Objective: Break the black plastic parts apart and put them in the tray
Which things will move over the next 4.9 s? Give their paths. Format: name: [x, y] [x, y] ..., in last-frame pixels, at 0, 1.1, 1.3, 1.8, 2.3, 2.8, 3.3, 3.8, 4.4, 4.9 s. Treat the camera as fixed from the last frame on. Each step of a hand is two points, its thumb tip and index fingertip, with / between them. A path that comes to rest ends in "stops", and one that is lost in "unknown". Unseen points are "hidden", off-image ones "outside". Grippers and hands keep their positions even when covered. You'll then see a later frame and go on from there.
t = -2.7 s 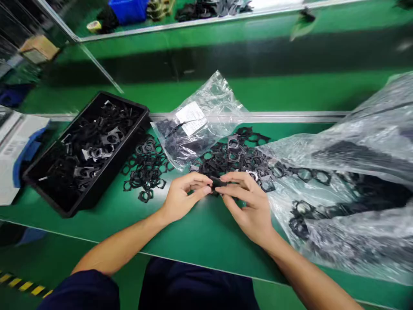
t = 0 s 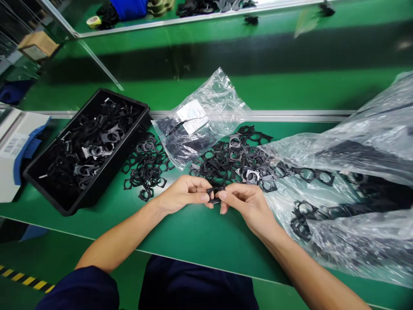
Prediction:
black plastic ring frame part: [214, 195] [216, 195] [214, 186] stops
left hand: [213, 198]/[211, 196] [216, 193]/[217, 183] [212, 185]/[209, 179] [216, 192]/[213, 184] [215, 187]/[212, 184] [215, 188]/[211, 183] [216, 191]/[214, 185] [215, 189]/[210, 186] [215, 190]/[215, 189] [215, 187]/[214, 183]
right hand: [216, 190]/[221, 207] [215, 188]/[222, 202] [208, 198]/[214, 194] [217, 188]/[221, 196] [212, 193]/[216, 199] [219, 185]/[218, 197] [219, 188]/[220, 199] [217, 188]/[218, 202] [218, 188]/[221, 202] [219, 186]/[219, 195]

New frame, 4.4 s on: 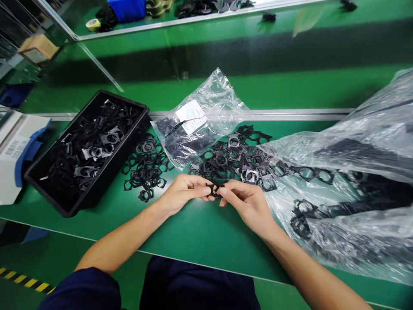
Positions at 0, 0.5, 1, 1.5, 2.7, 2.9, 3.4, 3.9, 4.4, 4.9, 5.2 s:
left hand: [214, 190]/[214, 189] [214, 186]/[213, 183] [216, 186]/[209, 184] [213, 181]/[208, 179] [210, 187]/[211, 183] [211, 188]/[213, 189] [208, 189]/[210, 191] [211, 188]/[214, 184] [117, 128]/[120, 125] [127, 139]/[136, 138] [145, 145]/[149, 144]
right hand: [216, 187]/[220, 202] [217, 185]/[218, 194] [218, 185]/[217, 185] [219, 186]/[216, 183] [218, 187]/[216, 187] [219, 190]/[215, 191] [220, 192]/[217, 179] [217, 190]/[220, 192] [221, 179]/[217, 168] [222, 178]/[215, 170] [224, 180]/[219, 182]

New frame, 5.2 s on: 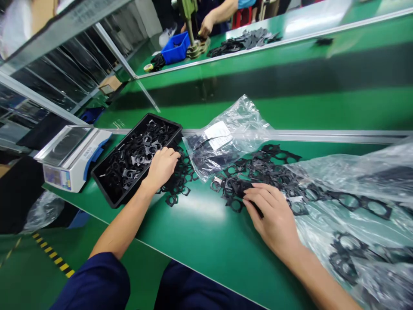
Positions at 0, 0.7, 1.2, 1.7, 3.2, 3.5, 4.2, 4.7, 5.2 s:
black plastic ring frame part: [248, 193] [240, 195] [240, 197] [239, 200] [237, 201] [233, 198] [234, 200] [234, 200] [237, 202]
left hand: [175, 158]/[178, 158] [236, 194]/[232, 190] [234, 201]/[232, 200] [234, 202]/[233, 200] [230, 196]/[230, 194] [227, 195]/[227, 192] [229, 196]/[228, 197] [231, 201]/[228, 195] [230, 195]/[229, 198]
right hand: [245, 197]/[240, 199] [249, 200]/[248, 201] [249, 194]/[251, 191] [242, 199]/[243, 191] [243, 197]/[250, 207] [239, 200]/[237, 205] [234, 205]/[235, 214] [238, 204]/[238, 212] [244, 203]/[238, 207]

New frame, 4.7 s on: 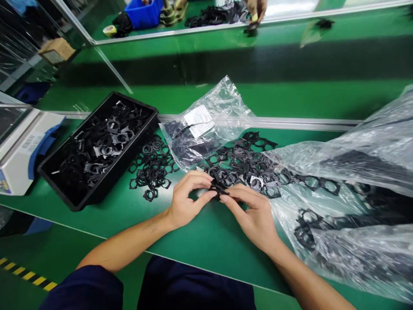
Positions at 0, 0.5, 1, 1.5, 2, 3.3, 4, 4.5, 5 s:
left hand: [214, 191]/[212, 184] [214, 185]/[212, 187] [216, 179]/[212, 181] [212, 190]/[212, 189] [211, 188]/[211, 184] [211, 190]/[220, 187] [213, 191]/[215, 192] [209, 189]/[212, 190] [214, 195]/[218, 194]

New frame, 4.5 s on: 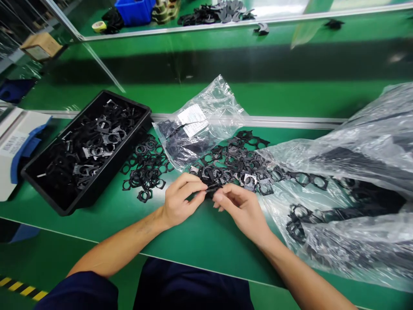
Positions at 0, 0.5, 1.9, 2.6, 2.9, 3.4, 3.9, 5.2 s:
left hand: [204, 187]/[207, 189] [209, 193]/[213, 192] [207, 191]/[212, 192] [211, 194]/[210, 187] [215, 199]/[215, 193] [213, 191]/[212, 188] [213, 187]/[208, 185] [213, 187]/[206, 187]
right hand: [212, 192]/[215, 200] [217, 190]/[216, 197] [215, 191]/[221, 204] [221, 192]/[217, 193] [220, 194]/[214, 196] [217, 192]/[217, 193] [216, 188]/[216, 192] [219, 187]/[219, 200]

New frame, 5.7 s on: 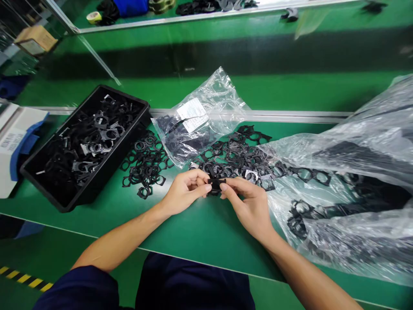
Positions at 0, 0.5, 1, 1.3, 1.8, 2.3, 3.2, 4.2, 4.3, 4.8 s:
right hand: [221, 182]/[218, 191] [220, 182]/[218, 178] [215, 186]/[217, 192] [218, 184]/[218, 193] [218, 187]/[219, 194] [217, 184]/[218, 200] stops

